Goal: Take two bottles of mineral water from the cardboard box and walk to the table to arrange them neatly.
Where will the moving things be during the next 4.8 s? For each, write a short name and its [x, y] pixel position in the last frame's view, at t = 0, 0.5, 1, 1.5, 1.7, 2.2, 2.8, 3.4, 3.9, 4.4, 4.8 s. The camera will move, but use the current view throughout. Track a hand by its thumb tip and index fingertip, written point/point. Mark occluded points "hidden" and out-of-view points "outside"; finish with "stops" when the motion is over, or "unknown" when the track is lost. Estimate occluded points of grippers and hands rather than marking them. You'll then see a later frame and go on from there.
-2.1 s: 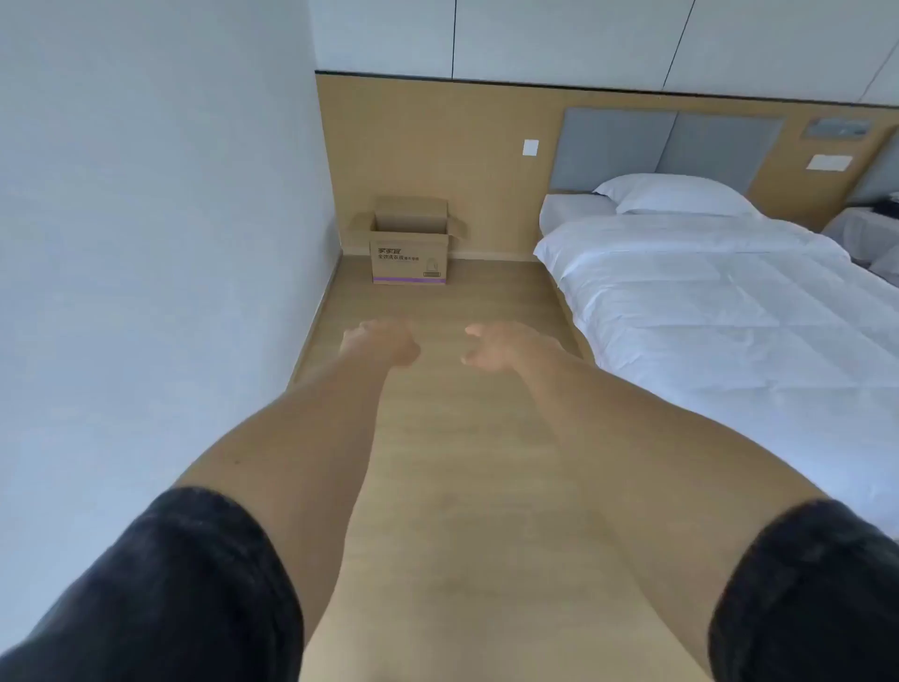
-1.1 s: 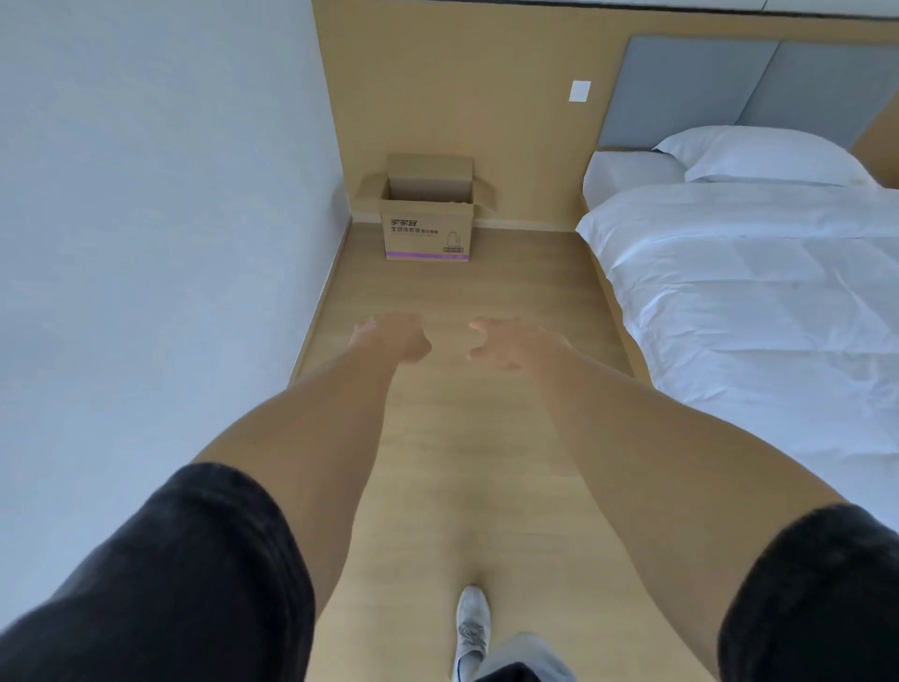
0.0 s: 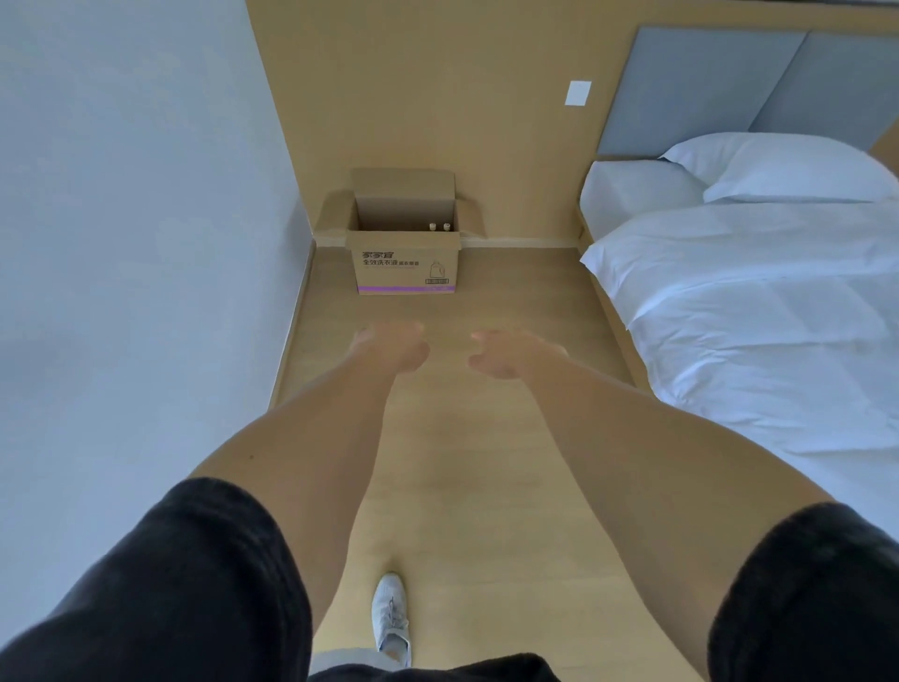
red-capped Nongfu Spring water bottle: hidden hidden [403, 237] [403, 237] [403, 237] [403, 237] [403, 237] [403, 237] [406, 248] [402, 242] [396, 194]
red-capped Nongfu Spring water bottle: hidden hidden [419, 238] [419, 238] [419, 238] [419, 238] [419, 238] [419, 238] [419, 247] [415, 240] [410, 191]
left hand: [411, 346]/[412, 334] [369, 261]/[369, 260] [366, 198]/[367, 203] [389, 152]/[389, 160] [398, 143]/[397, 152] [394, 124]/[392, 130] [392, 150]/[391, 153] [404, 224]/[401, 221] [405, 253]/[405, 245] [404, 246]/[404, 240] [399, 193]/[401, 192]
right hand: [467, 359]/[474, 329] [417, 262]/[429, 246] [410, 193]/[415, 185] [428, 151]/[432, 151] [431, 145]/[436, 144] [415, 121]/[423, 123] [409, 152]/[414, 156] [422, 221]/[423, 222] [423, 247]/[421, 245] [414, 242]/[415, 239] [406, 182]/[406, 190]

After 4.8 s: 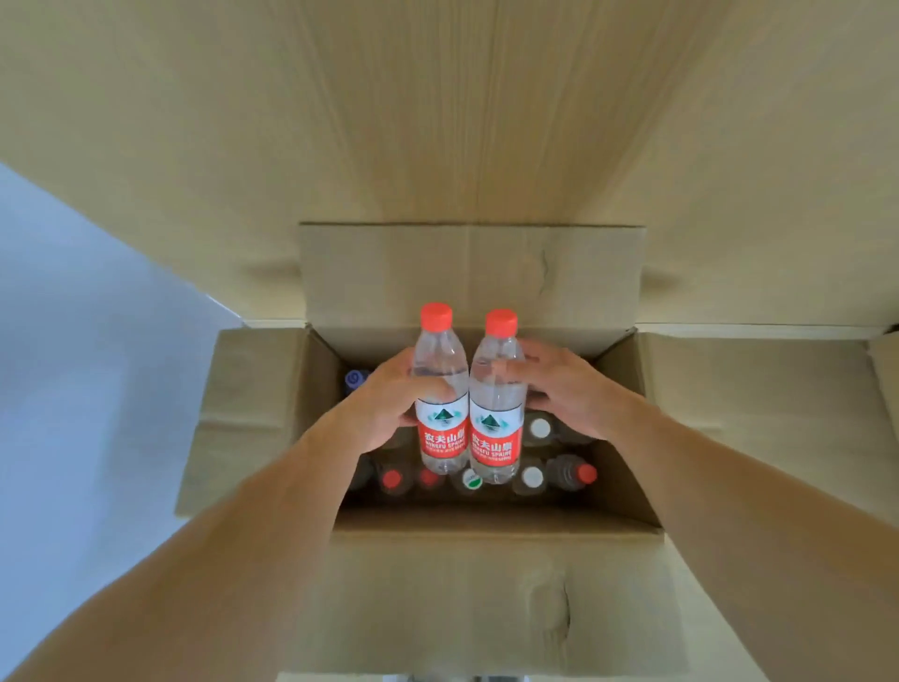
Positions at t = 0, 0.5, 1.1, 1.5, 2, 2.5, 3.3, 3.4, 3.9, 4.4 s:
red-capped Nongfu Spring water bottle: [441, 394] [418, 296] hidden hidden hidden hidden hidden hidden hidden hidden
red-capped Nongfu Spring water bottle: [497, 399] [583, 329] hidden hidden hidden hidden hidden hidden hidden hidden
left hand: [454, 400]/[458, 367] [481, 161]/[494, 238] unknown
right hand: [484, 368]/[480, 358] [619, 77]/[525, 189] unknown

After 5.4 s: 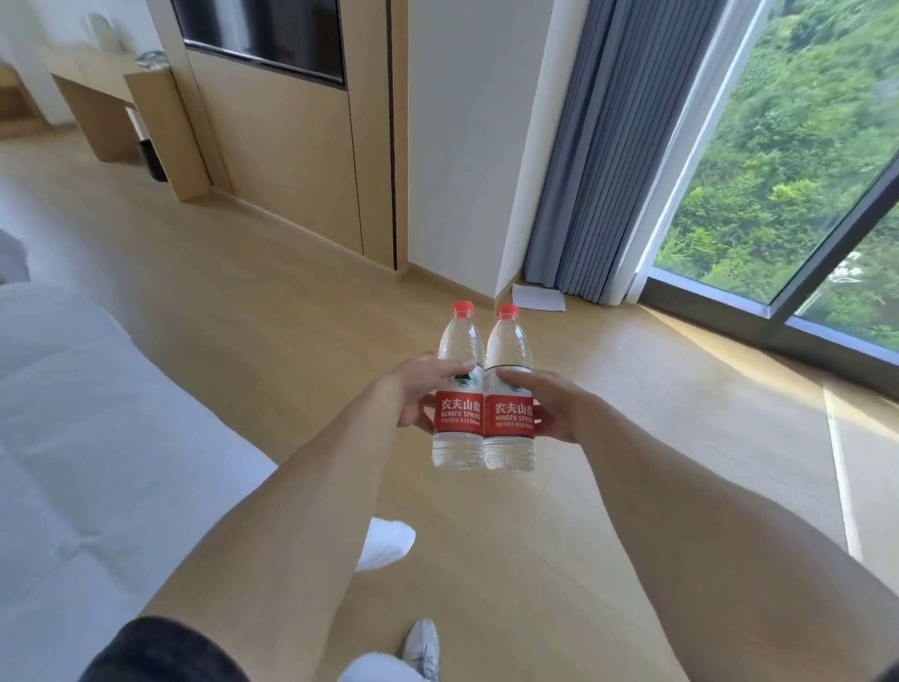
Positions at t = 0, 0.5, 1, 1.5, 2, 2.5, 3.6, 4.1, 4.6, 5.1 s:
red-capped Nongfu Spring water bottle: [459, 389] [418, 272] [386, 215] [329, 194] [258, 159] [207, 150] [106, 110] [70, 96] [45, 79] [41, 75]
red-capped Nongfu Spring water bottle: [508, 391] [454, 273] [412, 210] [352, 188] [282, 156] [229, 148] [126, 106] [90, 92] [63, 76] [57, 69]
left hand: [480, 367]/[472, 374] [430, 255]/[428, 262] [394, 195]/[390, 209] [332, 178]/[326, 187] [262, 146]/[255, 154] [208, 136]/[204, 145] [105, 96]/[104, 108] [70, 83]/[68, 94] [45, 66]/[40, 76] [41, 62]/[36, 72]
right hand: [491, 377]/[496, 385] [440, 263]/[445, 274] [403, 203]/[405, 213] [343, 183]/[344, 192] [272, 150]/[275, 160] [220, 141]/[221, 148] [116, 100]/[120, 108] [79, 86]/[85, 94] [52, 68]/[57, 78] [46, 62]/[53, 70]

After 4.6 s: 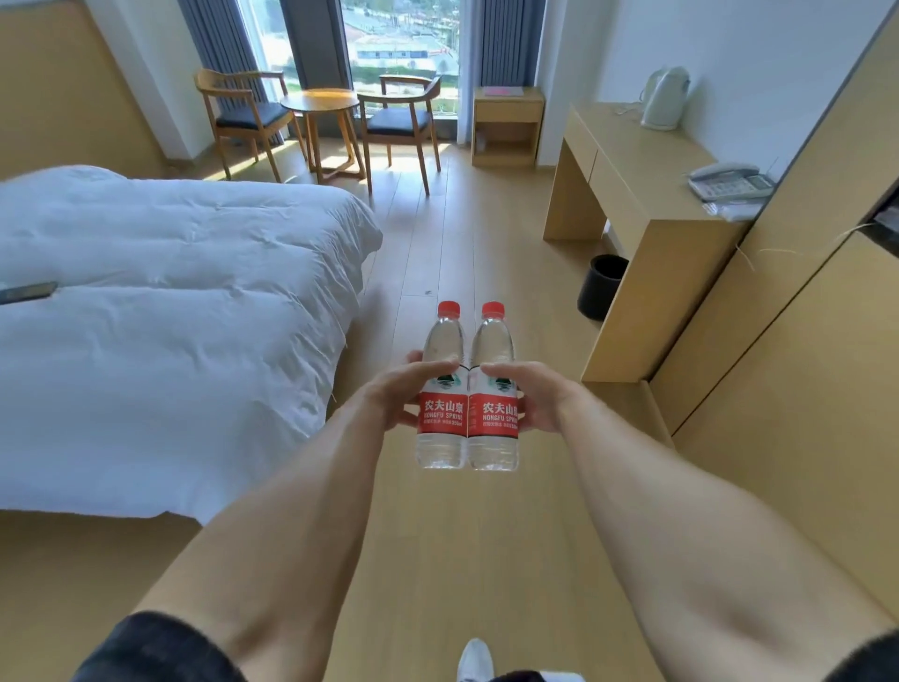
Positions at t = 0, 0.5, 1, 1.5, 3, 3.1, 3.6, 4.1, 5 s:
red-capped Nongfu Spring water bottle: [444, 389] [480, 295] [484, 210] [499, 168] [575, 95] [583, 94] [636, 96] [675, 92] [687, 98]
red-capped Nongfu Spring water bottle: [493, 389] [518, 291] [513, 211] [523, 171] [590, 98] [598, 96] [648, 100] [684, 98] [696, 99]
left hand: [463, 366]/[447, 361] [497, 277]/[480, 280] [495, 197]/[486, 203] [509, 157]/[501, 164] [584, 89]/[583, 96] [593, 89]/[592, 95] [643, 95]/[646, 97] [674, 98]/[688, 94] [681, 106]/[698, 99]
right hand: [477, 373]/[480, 380] [506, 278]/[510, 288] [503, 200]/[509, 213] [515, 161]/[521, 174] [588, 93]/[595, 107] [597, 93]/[601, 104] [648, 99]/[655, 108] [679, 103]/[696, 109] [690, 108]/[707, 109]

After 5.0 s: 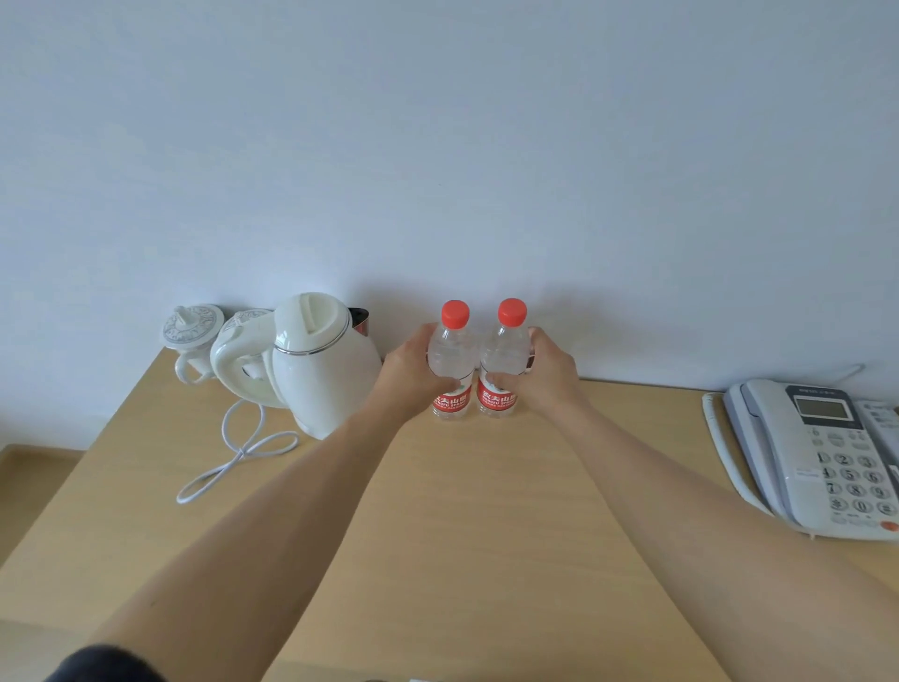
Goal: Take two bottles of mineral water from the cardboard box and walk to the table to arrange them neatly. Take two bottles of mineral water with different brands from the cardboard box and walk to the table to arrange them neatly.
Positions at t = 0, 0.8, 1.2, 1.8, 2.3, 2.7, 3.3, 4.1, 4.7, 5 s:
red-capped Nongfu Spring water bottle: [452, 363] [457, 340] [453, 336] [451, 335] [451, 341] [451, 341] [451, 341] hidden hidden hidden
red-capped Nongfu Spring water bottle: [504, 360] [505, 359] [500, 339] [497, 339] [497, 343] [497, 343] [497, 343] hidden hidden hidden
left hand: [455, 382]/[445, 335] [459, 353]/[440, 321] [459, 349]/[438, 316] [463, 340]/[432, 318] [434, 338]/[419, 310] [445, 244]/[436, 229] [724, 382]/[704, 357] outside unknown
right hand: [488, 374]/[512, 346] [495, 368]/[522, 350] [490, 348]/[519, 333] [490, 343]/[522, 331] [506, 348]/[530, 315] [544, 325]/[561, 299] [776, 447]/[806, 419] unknown

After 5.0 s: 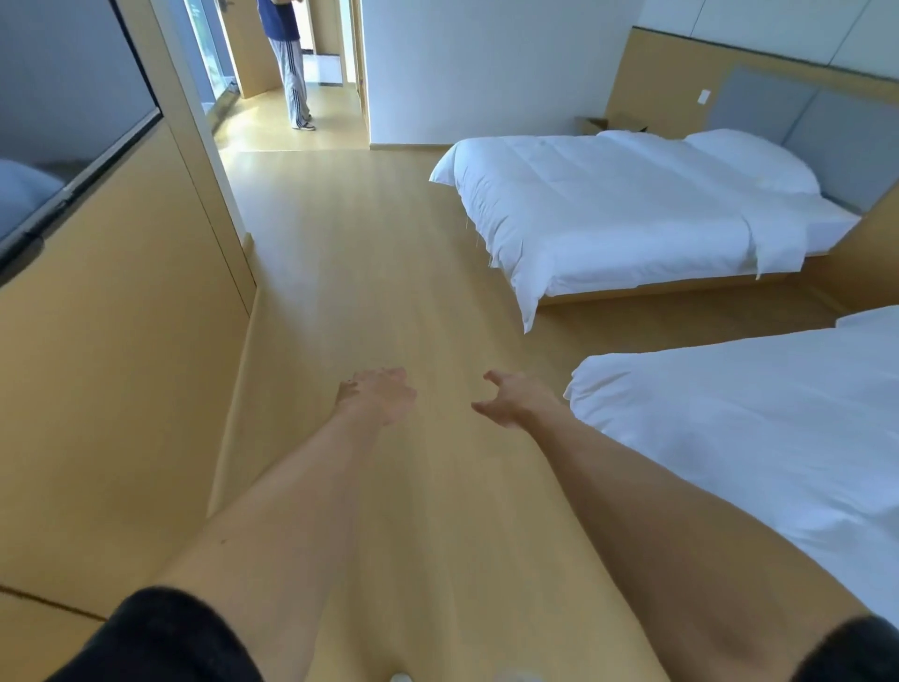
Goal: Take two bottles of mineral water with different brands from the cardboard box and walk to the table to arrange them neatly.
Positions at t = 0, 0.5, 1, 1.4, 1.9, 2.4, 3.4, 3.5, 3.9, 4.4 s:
left hand: [405, 393]/[397, 382] [395, 306]/[387, 301] [412, 231]/[404, 229] [402, 201]/[395, 202] [381, 158]/[377, 160] [377, 139]/[373, 142] [383, 96]/[381, 99] [380, 92]/[379, 94] [378, 88]/[377, 90] [386, 74]/[384, 77]
right hand: [473, 400]/[487, 373] [439, 315]/[453, 300] [440, 241]/[447, 236] [432, 209]/[440, 205] [406, 160]/[415, 160] [395, 144]/[403, 145] [397, 100]/[403, 102] [394, 96]/[400, 97] [391, 90]/[397, 92] [400, 79]/[405, 82]

